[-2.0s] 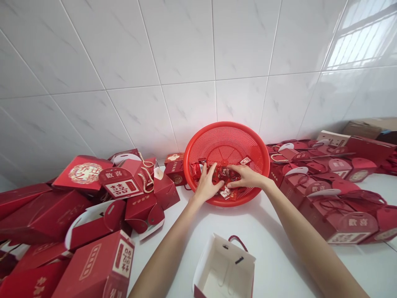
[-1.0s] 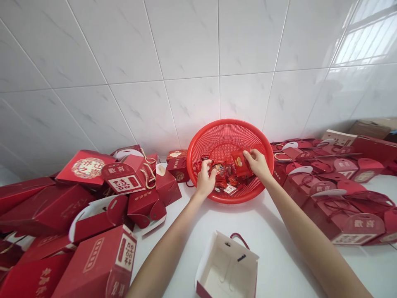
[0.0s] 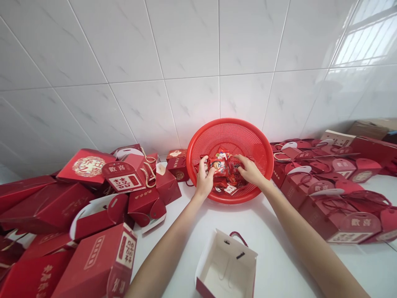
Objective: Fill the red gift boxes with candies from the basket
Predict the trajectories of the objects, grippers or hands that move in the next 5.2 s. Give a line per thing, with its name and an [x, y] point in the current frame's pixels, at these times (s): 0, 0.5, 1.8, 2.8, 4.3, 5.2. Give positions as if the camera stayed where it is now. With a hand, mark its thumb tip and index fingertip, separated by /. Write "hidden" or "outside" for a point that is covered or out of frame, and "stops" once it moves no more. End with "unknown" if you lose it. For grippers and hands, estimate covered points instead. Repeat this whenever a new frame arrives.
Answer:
left hand: [212, 168]/[208, 156] [214, 168]/[210, 157] [213, 170]/[210, 158] [211, 171]/[209, 160] [217, 174]/[217, 163] [212, 173]/[211, 161]
right hand: [240, 168]/[231, 157] [237, 163]/[237, 157] [239, 169]/[234, 169] [231, 182]/[232, 183] [230, 176]/[231, 176] [231, 185]/[231, 184]

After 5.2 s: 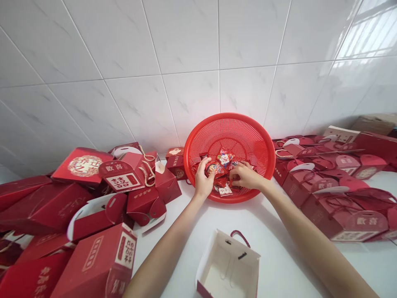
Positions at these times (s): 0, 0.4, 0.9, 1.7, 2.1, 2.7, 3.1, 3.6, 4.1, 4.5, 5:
left hand: [212, 171]/[211, 159] [229, 187]/[232, 179] [226, 178]/[229, 173] [219, 173]/[223, 171] [221, 174]/[225, 171] [226, 175]/[224, 175] [221, 169]/[219, 173] [221, 170]/[219, 168] [222, 172]/[220, 163] stops
right hand: [231, 183]/[232, 182] [232, 168]/[236, 170] [235, 166]/[235, 165] [225, 182]/[222, 182] [229, 174]/[226, 179] [229, 166]/[230, 169] [234, 176]/[228, 175] [231, 172]/[230, 172] [235, 161]/[236, 160] [227, 173]/[226, 173] [240, 167]/[233, 164]

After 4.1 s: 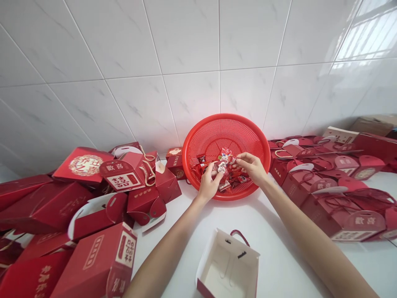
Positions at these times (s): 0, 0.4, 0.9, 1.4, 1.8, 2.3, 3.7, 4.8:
left hand: [222, 172]/[220, 163] [223, 170]/[220, 164] [223, 170]/[220, 163] [224, 171]/[220, 163] [225, 172]/[222, 162] [225, 172]/[221, 163] [226, 172]/[223, 166] [225, 175]/[226, 171]
right hand: [235, 160]/[236, 160] [227, 173]/[226, 173] [240, 167]/[233, 164] [236, 176]/[231, 171] [236, 165]/[237, 162] [234, 163]/[235, 163] [236, 164]/[238, 163] [230, 173]/[227, 167]

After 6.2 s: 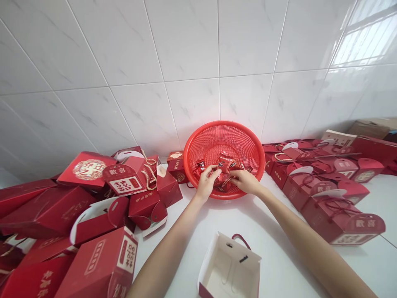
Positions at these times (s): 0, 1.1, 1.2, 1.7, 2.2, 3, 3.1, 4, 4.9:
handful of red wrapped candies: [216, 171] [214, 169] [214, 169] [214, 170] [218, 171] [218, 170] [219, 170] [230, 194] [232, 255]
left hand: [221, 169]/[220, 168] [220, 167]/[217, 168] [219, 166]/[217, 167] [220, 167]/[216, 168] [220, 171]/[217, 170] [226, 173]/[219, 169] [226, 173]/[218, 169] [230, 203]/[231, 183] unknown
right hand: [230, 179]/[225, 180] [234, 167]/[232, 165] [234, 167]/[231, 165] [235, 169]/[230, 167] [234, 172]/[226, 169] [226, 177]/[224, 165] [230, 169]/[226, 161] [225, 184]/[223, 184] [225, 182]/[222, 182]

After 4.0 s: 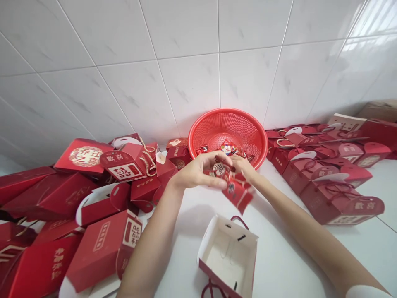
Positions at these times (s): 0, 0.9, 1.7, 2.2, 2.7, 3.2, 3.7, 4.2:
red gift box with cord handles: [228, 256] hidden [231, 233] [227, 201] [232, 205] [232, 208] [233, 215] [232, 218]
red plastic basket: [228, 142] [228, 144] [227, 145] [229, 145] [231, 147] [238, 159] stops
handful of red wrapped candies: [228, 180] [229, 237] [229, 237] [222, 200] hidden hidden hidden hidden
right hand: [224, 171]/[222, 171] [224, 169]/[222, 169] [222, 163]/[221, 163] [236, 186]/[237, 183] [244, 197]/[244, 186] [238, 192]/[229, 181] [241, 202]/[238, 198] [239, 240]/[226, 193]

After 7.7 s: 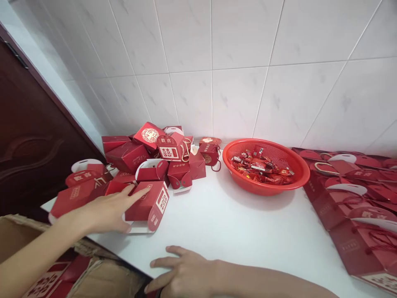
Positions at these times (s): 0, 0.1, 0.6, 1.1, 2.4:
red gift box with gold label: [146, 206] [148, 205] [165, 212] [232, 223] [237, 217]
left hand: [131, 220]/[149, 189] [134, 218]/[148, 189] [157, 207]/[163, 194] unknown
right hand: outside outside outside [225, 206]/[217, 211] [235, 235]/[228, 189]

